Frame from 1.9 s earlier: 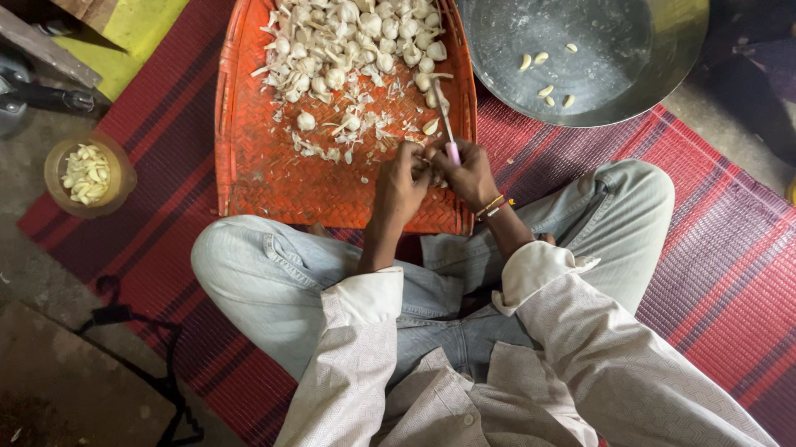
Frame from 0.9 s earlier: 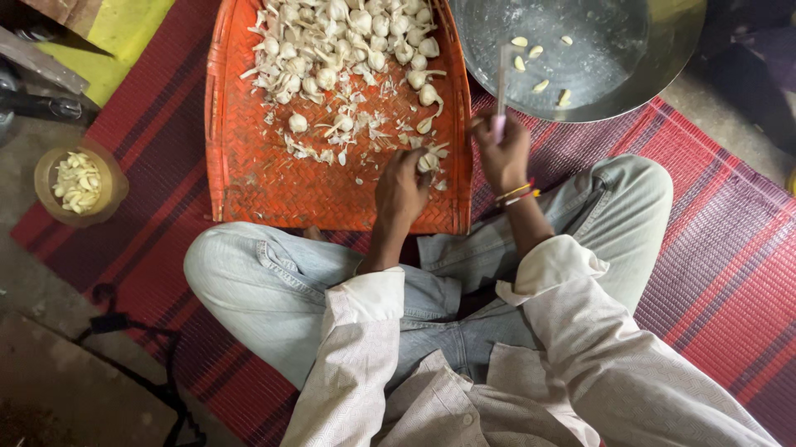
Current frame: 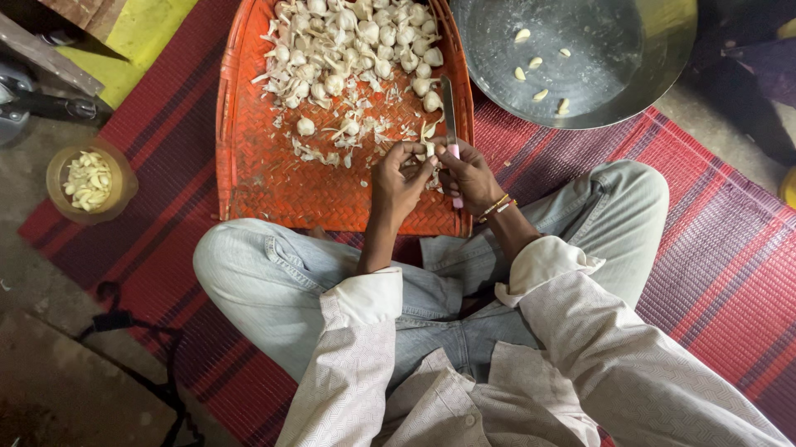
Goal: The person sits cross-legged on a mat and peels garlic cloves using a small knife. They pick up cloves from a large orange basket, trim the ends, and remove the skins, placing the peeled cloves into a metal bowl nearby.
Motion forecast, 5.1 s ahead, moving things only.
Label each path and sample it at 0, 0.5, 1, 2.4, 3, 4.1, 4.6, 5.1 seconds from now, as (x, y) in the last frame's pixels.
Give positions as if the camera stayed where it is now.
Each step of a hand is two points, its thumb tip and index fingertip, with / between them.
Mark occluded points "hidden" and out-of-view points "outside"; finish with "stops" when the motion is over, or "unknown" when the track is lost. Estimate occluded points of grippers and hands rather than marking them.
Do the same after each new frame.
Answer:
left hand: (433, 160)/(424, 152) (408, 145)/(411, 143) (428, 160)/(422, 137) (408, 144)/(425, 176) (413, 148)/(426, 155) (431, 164)/(433, 149) (439, 165)/(433, 143) (429, 164)/(423, 145)
right hand: (439, 150)/(430, 148) (448, 143)/(438, 152) (438, 148)/(441, 165) (441, 146)/(441, 166) (456, 140)/(450, 158) (438, 149)/(439, 160) (448, 143)/(445, 162) (445, 145)/(445, 148)

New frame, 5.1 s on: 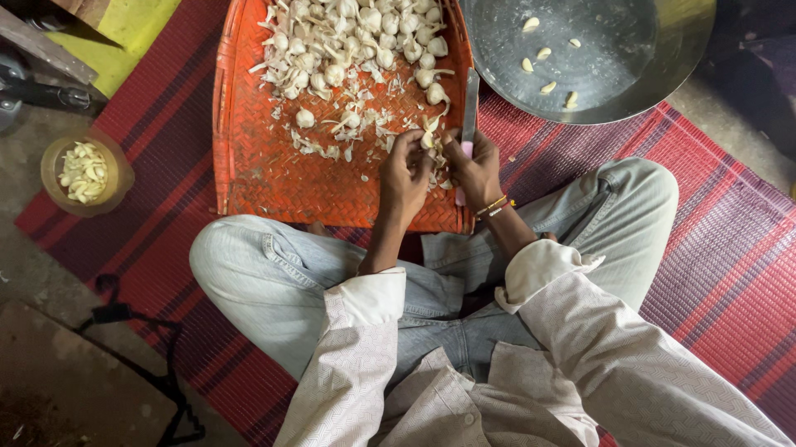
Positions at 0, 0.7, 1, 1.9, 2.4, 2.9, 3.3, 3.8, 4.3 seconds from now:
small knife with pink handle: (468, 134) (445, 135) (438, 137) (454, 139) (440, 137) (420, 140) (437, 140) (438, 143) (414, 152)
garlic piece with papery skin: (428, 139) (414, 135) (415, 133) (412, 143) (400, 131) (388, 130) (387, 127) (413, 136) (381, 131)
left hand: (431, 157)/(425, 137) (412, 141)/(409, 124) (415, 145)/(407, 127) (415, 147)/(422, 145) (397, 139)/(400, 130) (382, 135)/(380, 121) (383, 133)/(376, 112) (411, 144)/(411, 127) (378, 133)/(373, 122)
right hand: (446, 137)/(447, 141) (447, 142)/(441, 147) (439, 146)/(436, 150) (441, 140)/(441, 148) (439, 153)/(436, 141) (429, 162)/(428, 141) (436, 160)/(441, 147) (436, 158)/(437, 159) (426, 177)/(425, 176)

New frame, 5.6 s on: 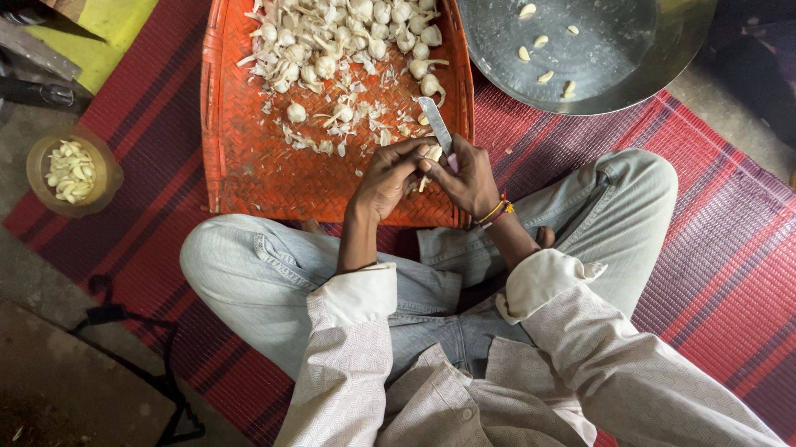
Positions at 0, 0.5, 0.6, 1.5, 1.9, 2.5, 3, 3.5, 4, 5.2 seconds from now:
small knife with pink handle: (443, 137) (441, 135) (442, 135) (441, 141) (448, 132) (421, 144) (420, 154) (425, 147) (425, 149) (444, 124)
garlic piece with papery skin: (430, 155) (433, 155) (433, 154) (435, 143) (428, 141) (417, 158) (416, 170) (419, 161) (419, 165) (440, 141)
left hand: (424, 152)/(436, 143) (425, 152)/(435, 146) (427, 149)/(437, 144) (432, 151)/(438, 135) (420, 140)/(424, 142) (415, 153)/(422, 170) (419, 157)/(412, 170) (419, 150)/(418, 164) (423, 153)/(416, 167) (437, 150)/(438, 141)
right hand: (422, 162)/(440, 154) (423, 158)/(439, 157) (424, 158)/(436, 157) (449, 133)/(440, 167) (448, 137)/(440, 157) (421, 165)/(422, 169) (420, 167)/(423, 181) (423, 158)/(419, 174) (428, 155)/(423, 176) (450, 131)/(441, 165)

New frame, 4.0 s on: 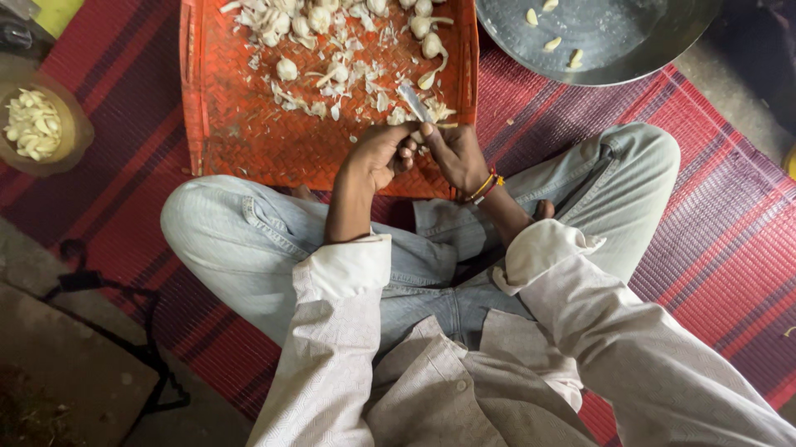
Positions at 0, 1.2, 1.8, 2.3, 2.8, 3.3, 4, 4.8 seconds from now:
small knife with pink handle: (424, 118) (446, 92) (438, 105) (428, 112) (450, 100) (451, 103) (431, 110) (434, 92)
garlic piece with papery skin: (417, 135) (440, 110) (377, 90) (376, 88) (424, 110) (422, 105) (393, 94) (424, 105)
left hand: (422, 122)/(413, 137) (438, 119)/(438, 110) (371, 97)/(376, 84) (369, 98)/(380, 88) (419, 109)/(424, 93) (417, 109)/(420, 98) (380, 96)/(388, 82) (419, 103)/(425, 97)
right hand: (427, 124)/(421, 147) (451, 99)/(440, 135) (430, 121)/(436, 130) (422, 129)/(433, 126) (426, 116)/(431, 107) (427, 116)/(435, 111) (421, 136)/(434, 129) (434, 103)/(442, 128)

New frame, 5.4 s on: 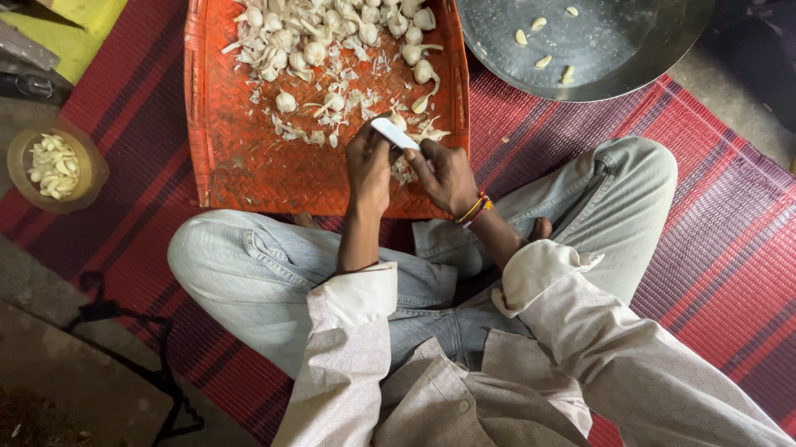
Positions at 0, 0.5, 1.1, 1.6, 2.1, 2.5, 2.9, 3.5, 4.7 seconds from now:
small knife with pink handle: (403, 140) (434, 125) (454, 118) (432, 124) (423, 132) (423, 132) (432, 127) (453, 148) (428, 140)
garlic piece with papery skin: (384, 132) (398, 120) (391, 127) (417, 132) (413, 144) (412, 148) (423, 149) (427, 136) (420, 146)
left hand: (389, 125)/(395, 117) (393, 121)/(395, 106) (385, 127)/(391, 116) (415, 135)/(418, 115) (410, 139)/(415, 140) (411, 150)/(415, 144) (424, 155)/(424, 148) (406, 133)/(408, 116) (417, 157)/(420, 139)
right hand: (412, 151)/(425, 166) (418, 149)/(435, 144) (442, 132)/(441, 134) (422, 135)/(433, 140) (423, 146)/(435, 146) (420, 145)/(437, 154) (430, 142)/(441, 153) (438, 123)/(438, 147) (433, 144)/(421, 164)

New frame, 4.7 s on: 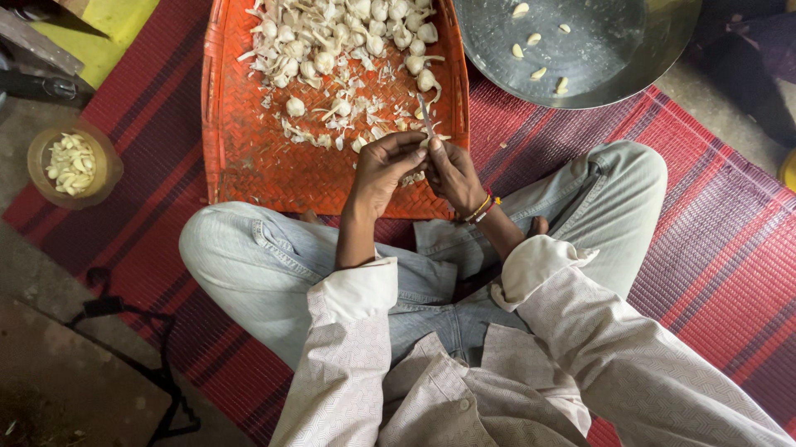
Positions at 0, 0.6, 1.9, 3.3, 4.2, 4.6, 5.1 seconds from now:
garlic piece with papery skin: (424, 143) (426, 143) (403, 128) (426, 152) (421, 147) (428, 142) (426, 132)
left hand: (421, 153)/(424, 136) (428, 153)/(430, 139) (398, 132)/(403, 128) (418, 156)/(423, 146) (419, 160)/(425, 142) (427, 155)/(428, 139) (428, 145)/(426, 121)
right hand: (437, 140)/(424, 161) (440, 136)/(436, 170) (429, 147)/(439, 154) (429, 147)/(447, 156) (437, 148)/(428, 171) (437, 140)/(431, 162) (436, 140)/(446, 154)

